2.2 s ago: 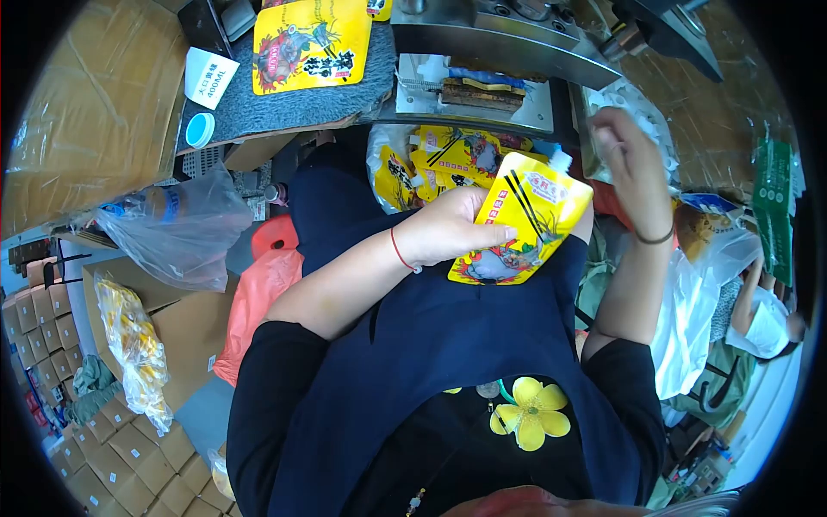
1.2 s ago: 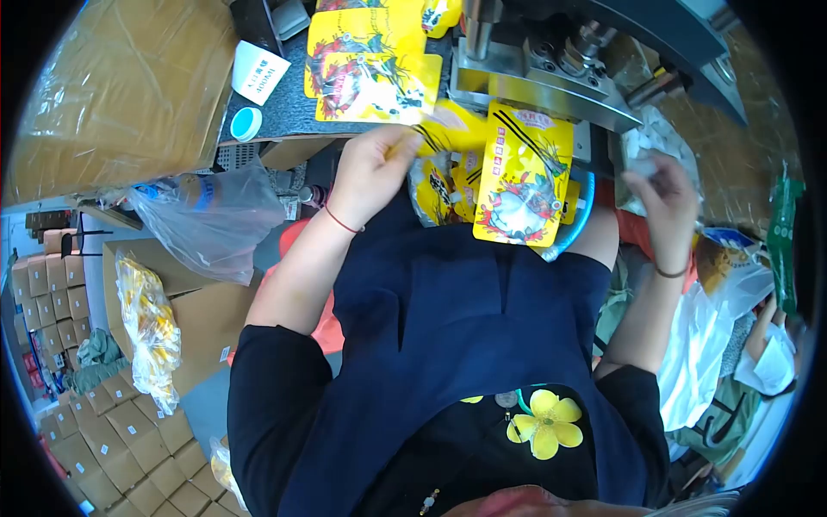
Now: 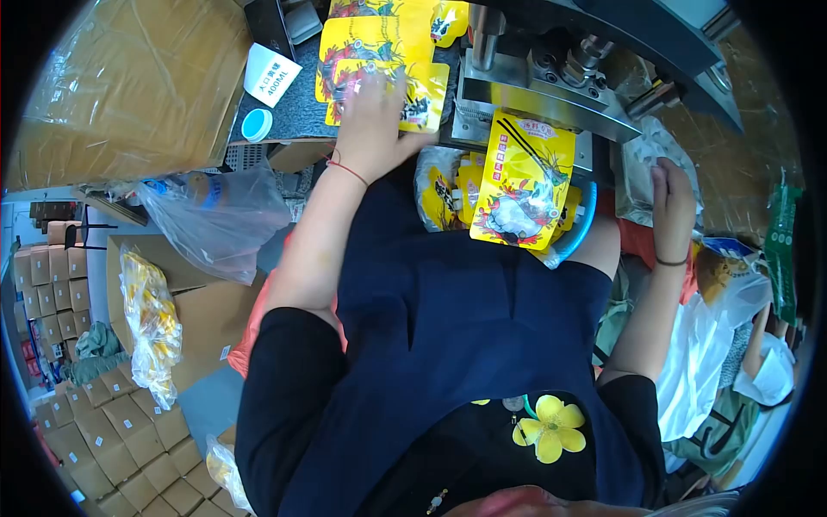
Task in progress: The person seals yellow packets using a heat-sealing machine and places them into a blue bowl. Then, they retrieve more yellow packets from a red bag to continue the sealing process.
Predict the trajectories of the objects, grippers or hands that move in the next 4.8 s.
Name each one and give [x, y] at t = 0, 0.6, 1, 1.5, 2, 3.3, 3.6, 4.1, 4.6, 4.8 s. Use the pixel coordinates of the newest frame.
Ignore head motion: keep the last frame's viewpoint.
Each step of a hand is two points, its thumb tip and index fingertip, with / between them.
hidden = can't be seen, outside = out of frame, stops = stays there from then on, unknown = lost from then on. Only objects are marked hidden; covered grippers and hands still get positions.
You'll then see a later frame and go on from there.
yellow printed pouch: [392, 96] [540, 216] [534, 195] [528, 183] hidden hidden hidden hidden hidden hidden
yellow printed pouch: hidden [381, 66] [381, 66] [392, 98] [538, 203] [529, 182] [529, 182] hidden hidden hidden
yellow printed pouch: hidden hidden hidden hidden [389, 70] [371, 64] [450, 134] [560, 255] [564, 255] [551, 239]
white plastic spout: hidden [564, 157] [550, 122] hidden hidden hidden hidden hidden hidden hidden
white plastic spout: hidden hidden hidden [655, 184] [586, 169] hidden hidden hidden hidden hidden
white plastic spout: hidden hidden hidden hidden hidden hidden [621, 178] [594, 211] [603, 212] [583, 179]
left hand: [411, 109]/[399, 69] [530, 222]/[523, 224] [532, 201]/[543, 187] [417, 140]/[416, 97] [513, 216]/[504, 210] [416, 91]/[398, 51] [425, 148]/[428, 137] [548, 242]/[551, 245] [558, 246]/[561, 246] [547, 245]/[557, 233]
right hand: [660, 171]/[661, 161] [571, 165]/[574, 154] [648, 182]/[656, 173] [653, 187]/[658, 179] [595, 157]/[583, 159] [655, 175]/[660, 159] [630, 178]/[628, 167] [589, 198]/[591, 193] [593, 208]/[598, 200] [651, 170]/[644, 169]

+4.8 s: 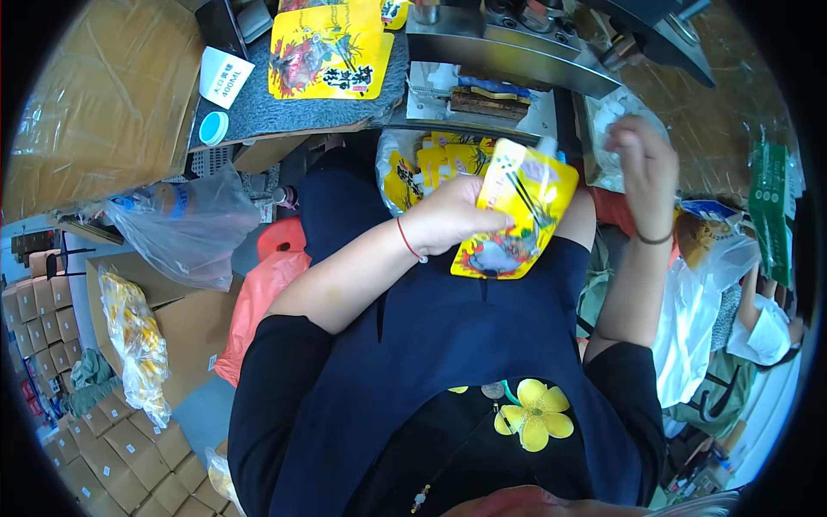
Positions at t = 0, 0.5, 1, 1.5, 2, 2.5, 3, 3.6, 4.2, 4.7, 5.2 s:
yellow printed pouch: [516, 212] [486, 155] [486, 155] hidden hidden hidden hidden hidden hidden hidden hidden
yellow printed pouch: [326, 52] [322, 53] [422, 157] [509, 216] [488, 157] [488, 157] hidden hidden hidden hidden hidden
yellow printed pouch: hidden hidden [326, 56] [326, 56] [326, 56] [437, 136] [518, 223] [489, 156] hidden hidden hidden
yellow printed pouch: hidden hidden hidden hidden hidden [324, 52] [324, 52] [319, 51] [492, 195] [491, 156] [488, 157]
yellow printed pouch: hidden hidden hidden hidden hidden hidden hidden hidden [326, 60] [326, 60] [360, 118]
white plastic spout: hidden hidden hidden hidden [622, 154] [599, 138] [561, 160] hidden hidden hidden hidden
white plastic spout: hidden hidden hidden hidden hidden hidden hidden [628, 149] [513, 129] [500, 84] hidden
left hand: [514, 219]/[523, 206] [366, 56]/[332, 35] [408, 164]/[405, 161] [502, 226]/[512, 215] [391, 72]/[358, 42] [414, 161]/[414, 147] [514, 221]/[522, 219] [362, 79]/[341, 41] [483, 194]/[473, 194] [491, 161]/[503, 146] [370, 127]/[380, 106]
right hand: [618, 131]/[611, 132] [597, 155]/[594, 163] [546, 154]/[549, 147] [592, 143]/[590, 128] [615, 157]/[618, 141] [600, 146]/[600, 128] [567, 161]/[551, 148] [629, 156]/[628, 136] [518, 132]/[519, 126] [609, 149]/[605, 127] [616, 139]/[618, 121]

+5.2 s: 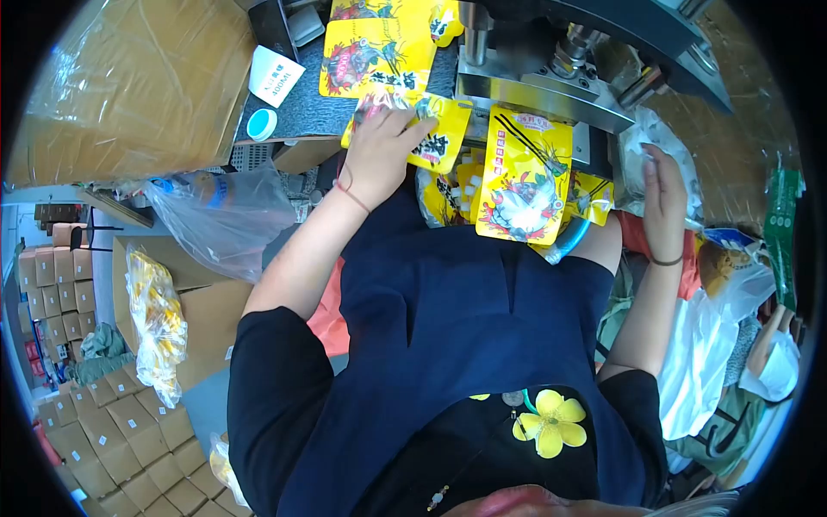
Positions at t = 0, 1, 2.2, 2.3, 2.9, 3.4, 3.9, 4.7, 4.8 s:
yellow printed pouch: [408, 129] [522, 176] hidden hidden hidden hidden hidden hidden hidden
yellow printed pouch: [376, 58] [376, 58] [549, 235] [535, 211] [523, 173] hidden hidden hidden hidden
yellow printed pouch: hidden hidden [381, 65] [381, 65] [405, 112] [540, 196] [532, 195] [531, 176] hidden
yellow printed pouch: hidden hidden hidden hidden [378, 60] [378, 60] [378, 60] [467, 155] [516, 167]
white plastic spout: hidden hidden [582, 178] [560, 144] hidden hidden hidden hidden hidden
white plastic spout: hidden hidden hidden hidden hidden [576, 164] [551, 125] hidden hidden
white plastic spout: hidden hidden hidden hidden hidden hidden hidden [546, 187] [560, 165]
left hand: [416, 138]/[426, 119] [525, 168]/[534, 158] [539, 239]/[549, 235] [531, 217]/[541, 203] [423, 153]/[427, 113] [515, 206]/[512, 200] [526, 204]/[534, 192] [450, 166]/[445, 161] [482, 186]/[473, 180]
right hand: [644, 165]/[646, 148] [635, 165]/[630, 144] [605, 168]/[597, 151] [632, 156]/[639, 143] [644, 182]/[639, 173] [581, 159]/[579, 152] [639, 159]/[634, 157] [551, 188]/[554, 177] [552, 171]/[557, 159]

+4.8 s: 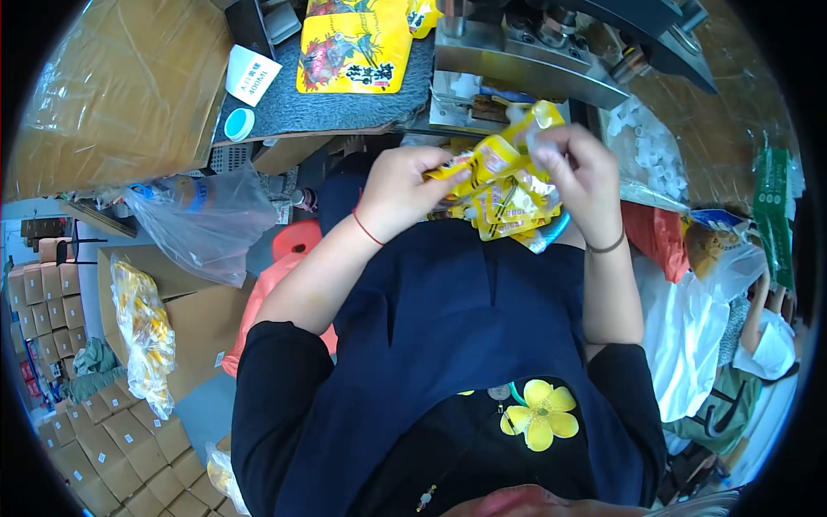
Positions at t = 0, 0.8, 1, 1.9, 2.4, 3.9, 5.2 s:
yellow printed pouch: [351, 54] [351, 54] [352, 53] [524, 194] [527, 214] hidden hidden
yellow printed pouch: hidden hidden hidden [358, 55] [358, 55] [358, 55] [502, 156]
white plastic spout: hidden hidden hidden [593, 157] [558, 152] hidden hidden
left hand: [463, 175]/[454, 170] [499, 152]/[509, 141] [393, 67]/[369, 37] [505, 202]/[499, 199] [520, 221]/[530, 214] [485, 216]/[492, 213] [504, 157]/[513, 145]
right hand: [535, 155]/[539, 143] [617, 151]/[621, 133] [617, 153]/[620, 136] [601, 170]/[594, 152] [613, 152]/[612, 131] [628, 149]/[630, 138] [628, 132]/[631, 121]

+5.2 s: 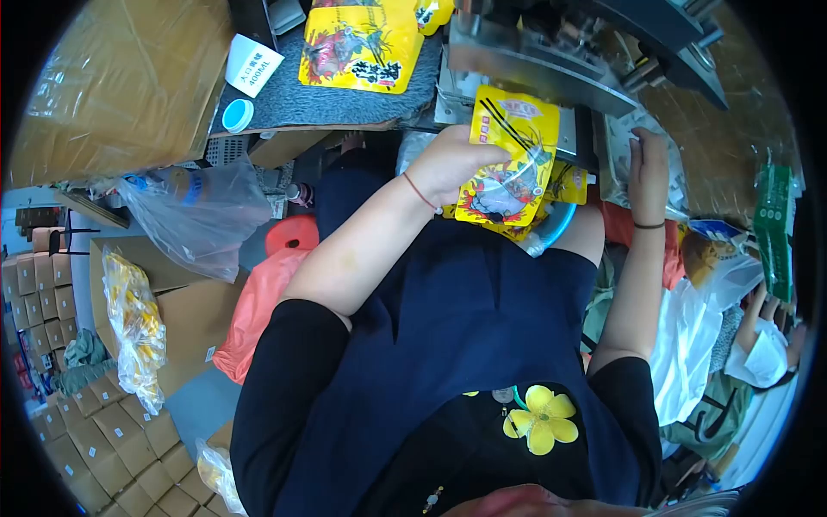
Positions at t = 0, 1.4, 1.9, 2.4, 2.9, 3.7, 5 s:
yellow printed pouch: [359, 50] [516, 177] [508, 163] hidden hidden hidden hidden
yellow printed pouch: hidden [360, 47] [371, 73] [516, 183] [511, 161] [525, 166] hidden
yellow printed pouch: hidden hidden hidden [365, 55] [365, 55] [475, 152] [512, 166]
yellow printed pouch: hidden hidden hidden hidden hidden [360, 47] [389, 110]
white plastic spout: hidden hidden hidden hidden [613, 160] [544, 158] hidden
left hand: [510, 159]/[519, 148] [513, 187]/[524, 171] [394, 113]/[397, 80] [498, 190]/[488, 186] [513, 161]/[521, 149] [452, 165]/[447, 161] [389, 135]/[392, 115]
right hand: [633, 141]/[636, 129] [633, 164]/[624, 142] [645, 150]/[647, 136] [541, 144]/[541, 129] [610, 168]/[606, 141] [553, 156]/[549, 145] [644, 169]/[644, 161]

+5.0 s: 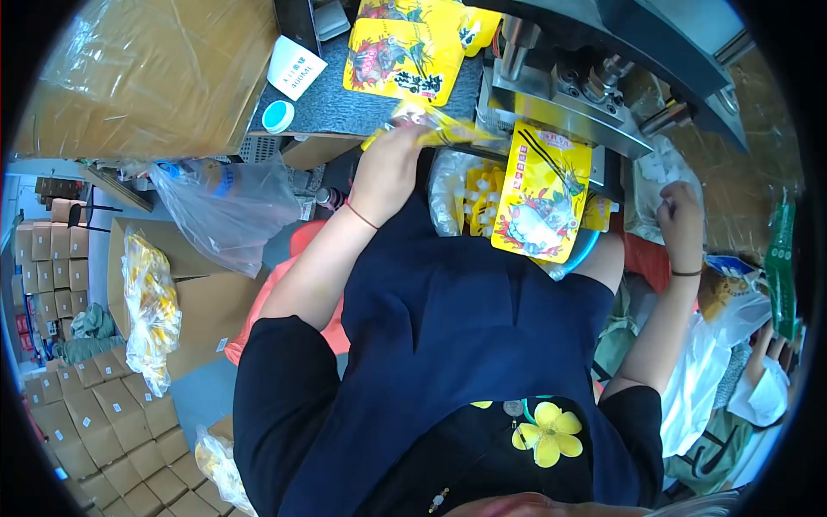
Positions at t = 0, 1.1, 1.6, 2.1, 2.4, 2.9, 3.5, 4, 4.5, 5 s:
yellow printed pouch: [429, 128] [542, 196] [533, 193] [529, 206] [555, 224] [555, 224] [555, 224] [555, 224] [555, 224] hidden
clear plastic liner bag: [447, 191] [447, 191] [447, 191] [447, 191] [447, 191] [447, 191] [451, 201] [460, 189] [472, 199] [497, 219]
left hand: [428, 152]/[433, 133] [546, 199]/[550, 186] [252, 370]/[220, 351] outside outside [270, 363]/[264, 351] [443, 180]/[437, 187] [480, 224]/[477, 205] [497, 210]/[489, 215] [539, 308]/[540, 305]
right hand: [667, 203]/[667, 196] [628, 208]/[626, 199] [530, 253]/[535, 224] [520, 255]/[525, 227] [541, 269]/[545, 258] [506, 248]/[514, 231] [586, 216]/[570, 208] [608, 224]/[606, 219] [566, 262]/[566, 253] [592, 272]/[588, 266]

